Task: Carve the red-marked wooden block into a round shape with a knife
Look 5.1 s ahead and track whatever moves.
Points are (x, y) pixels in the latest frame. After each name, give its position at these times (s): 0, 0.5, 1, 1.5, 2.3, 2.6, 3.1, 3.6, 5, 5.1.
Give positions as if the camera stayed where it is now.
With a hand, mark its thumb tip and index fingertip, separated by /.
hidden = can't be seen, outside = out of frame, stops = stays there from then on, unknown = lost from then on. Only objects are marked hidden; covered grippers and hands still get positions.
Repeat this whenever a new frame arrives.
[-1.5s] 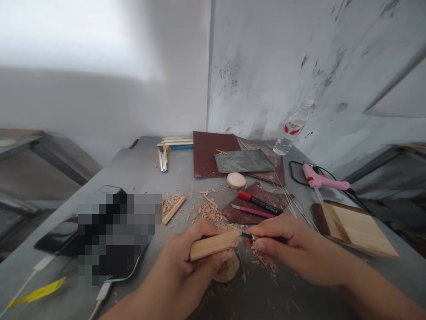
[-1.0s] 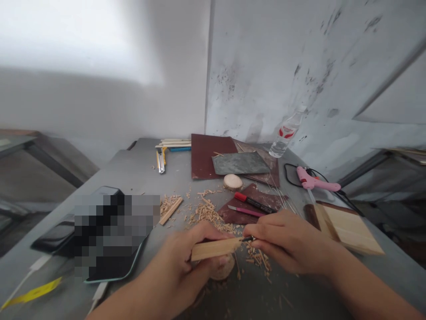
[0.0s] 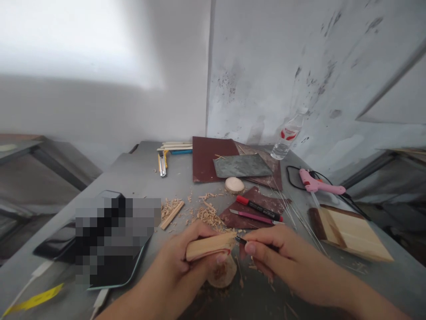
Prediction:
wooden block with red circle and flower: (211, 245) (211, 247) (211, 248) (212, 245) (204, 244) (212, 263) (215, 258) (202, 245) (198, 244) (198, 243)
carving knife with wooden handle: (256, 244) (255, 241) (257, 245) (244, 242) (258, 232) (255, 242) (259, 241) (257, 244) (261, 235) (261, 233)
left hand: (223, 252)/(218, 252) (224, 253)/(220, 254) (225, 254)/(220, 253) (224, 248)/(223, 246) (220, 238)/(208, 221) (227, 257)/(217, 230) (225, 245)/(216, 227) (211, 221)/(208, 207) (199, 204)/(201, 209) (194, 202)/(198, 208)
right hand: (241, 243)/(258, 272) (240, 242)/(254, 269) (243, 243)/(250, 263) (237, 239)/(241, 265) (246, 232)/(237, 227) (239, 241)/(237, 245) (244, 238)/(244, 248) (241, 246)/(235, 250) (257, 238)/(244, 239) (256, 236)/(244, 240)

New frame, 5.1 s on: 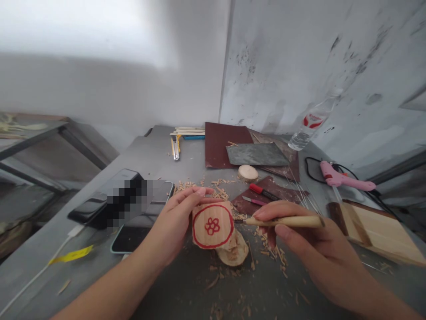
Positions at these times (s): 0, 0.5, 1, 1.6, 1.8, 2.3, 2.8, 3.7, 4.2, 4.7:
wooden block with red circle and flower: (213, 225) (219, 222) (220, 222) (212, 216) (212, 216) (212, 217) (214, 214) stops
carving knife with wooden handle: (283, 221) (290, 218) (288, 221) (277, 234) (261, 181) (241, 217) (244, 210) (247, 203) (259, 220) (252, 215)
left hand: (210, 185)/(212, 192) (209, 196)/(216, 188) (226, 210)/(225, 195) (214, 188)/(219, 192) (205, 182)/(218, 189) (211, 186)/(221, 194) (212, 184)/(219, 194) (212, 187)/(213, 202) (213, 186)/(214, 200) (218, 195)/(213, 199)
right hand: (277, 224)/(264, 226) (285, 215)/(276, 224) (283, 220)/(277, 232) (274, 165)/(268, 183) (258, 157)/(258, 206) (240, 200)/(241, 236) (255, 192)/(267, 241) (254, 162)/(256, 192) (243, 218)/(257, 224) unknown

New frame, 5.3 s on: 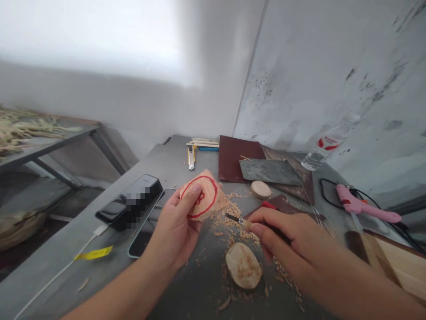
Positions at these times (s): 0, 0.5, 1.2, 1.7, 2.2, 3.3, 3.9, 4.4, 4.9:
wooden block with red circle and flower: (202, 196) (203, 191) (202, 192) (199, 192) (197, 192) (215, 219) (216, 222) stops
carving knife with wooden handle: (263, 229) (247, 217) (246, 213) (247, 218) (251, 225) (273, 221) (271, 220) (265, 214) (261, 213)
left hand: (207, 183)/(208, 183) (213, 187)/(209, 180) (214, 189)/(203, 182) (213, 191)/(199, 183) (211, 192)/(198, 186) (251, 231)/(241, 223) (247, 232)/(240, 237) (247, 232)/(239, 233) (246, 234)/(239, 222)
right hand: (252, 225)/(250, 245) (250, 214)/(255, 244) (245, 210)/(249, 238) (242, 207)/(242, 231) (245, 208)/(238, 230) (260, 220)/(253, 232) (261, 223)/(261, 241) (265, 218)/(258, 215) (261, 218)/(265, 230)

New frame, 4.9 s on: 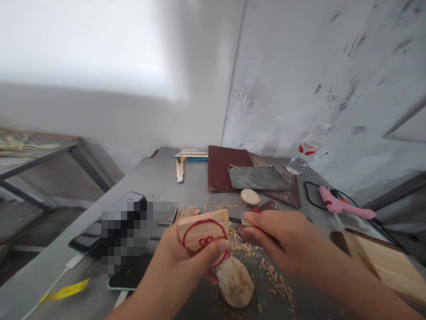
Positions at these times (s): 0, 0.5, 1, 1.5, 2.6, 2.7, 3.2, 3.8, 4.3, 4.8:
wooden block with red circle and flower: (205, 237) (202, 235) (201, 235) (209, 240) (212, 257) (212, 256) (214, 257) (219, 259) stops
carving knife with wooden handle: (248, 223) (250, 226) (250, 223) (284, 237) (243, 267) (266, 234) hidden hidden hidden (235, 258)
left hand: (233, 248)/(226, 235) (232, 245)/(225, 230) (231, 244)/(224, 230) (231, 241)/(218, 224) (224, 228)/(225, 233) (224, 228)/(226, 236) (222, 228)/(214, 253) (223, 231)/(224, 245) (220, 228)/(211, 254) (221, 229)/(223, 240)
right hand: (247, 229)/(253, 241) (237, 227)/(243, 247) (242, 227)/(241, 235) (270, 241)/(269, 239) (260, 208)/(268, 240) (259, 218)/(266, 238) (258, 213)/(272, 256) (255, 201)/(265, 230) (261, 209)/(272, 243) (253, 203)/(265, 232)

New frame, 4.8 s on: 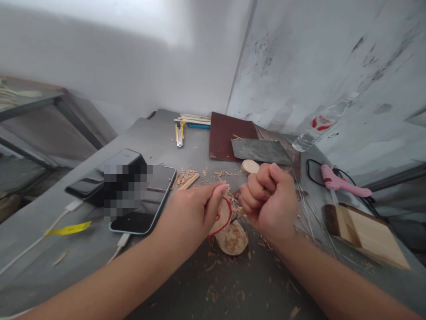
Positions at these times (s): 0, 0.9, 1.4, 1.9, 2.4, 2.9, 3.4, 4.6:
carving knife with wooden handle: (237, 213) (248, 216) (253, 206) (248, 208) (243, 210) (245, 211) (250, 213) hidden
left hand: (224, 189)/(223, 200) (221, 189)/(213, 210) (219, 187)/(207, 210) (218, 187)/(205, 211) (219, 191)/(220, 199) (218, 190)/(206, 213) (218, 191)/(207, 213) (216, 192)/(215, 205)
right hand: (264, 162)/(271, 193) (269, 166)/(273, 196) (269, 160)/(275, 185) (272, 165)/(276, 203) (257, 157)/(264, 184) (255, 165)/(264, 183) (274, 161)/(281, 200) (248, 178)/(269, 210)

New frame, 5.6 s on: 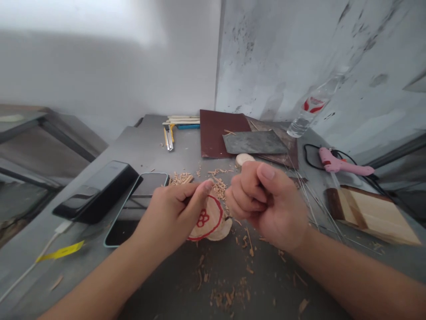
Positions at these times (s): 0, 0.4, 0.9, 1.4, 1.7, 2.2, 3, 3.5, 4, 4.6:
carving knife with wooden handle: (230, 217) (222, 214) (224, 218) (222, 224) (229, 219) (232, 219) (232, 225) (230, 224) stops
left hand: (210, 186)/(193, 213) (204, 189)/(189, 215) (200, 189)/(187, 217) (200, 190)/(189, 221) (200, 193)/(193, 221) (199, 195)/(195, 220) (199, 192)/(192, 223) stops
right hand: (252, 158)/(270, 201) (254, 157)/(267, 201) (254, 164)/(265, 202) (247, 177)/(261, 213) (256, 178)/(265, 214) (261, 172)/(272, 209) (252, 181)/(267, 221) (256, 179)/(272, 221) (257, 177)/(273, 216) (255, 180)/(272, 217)

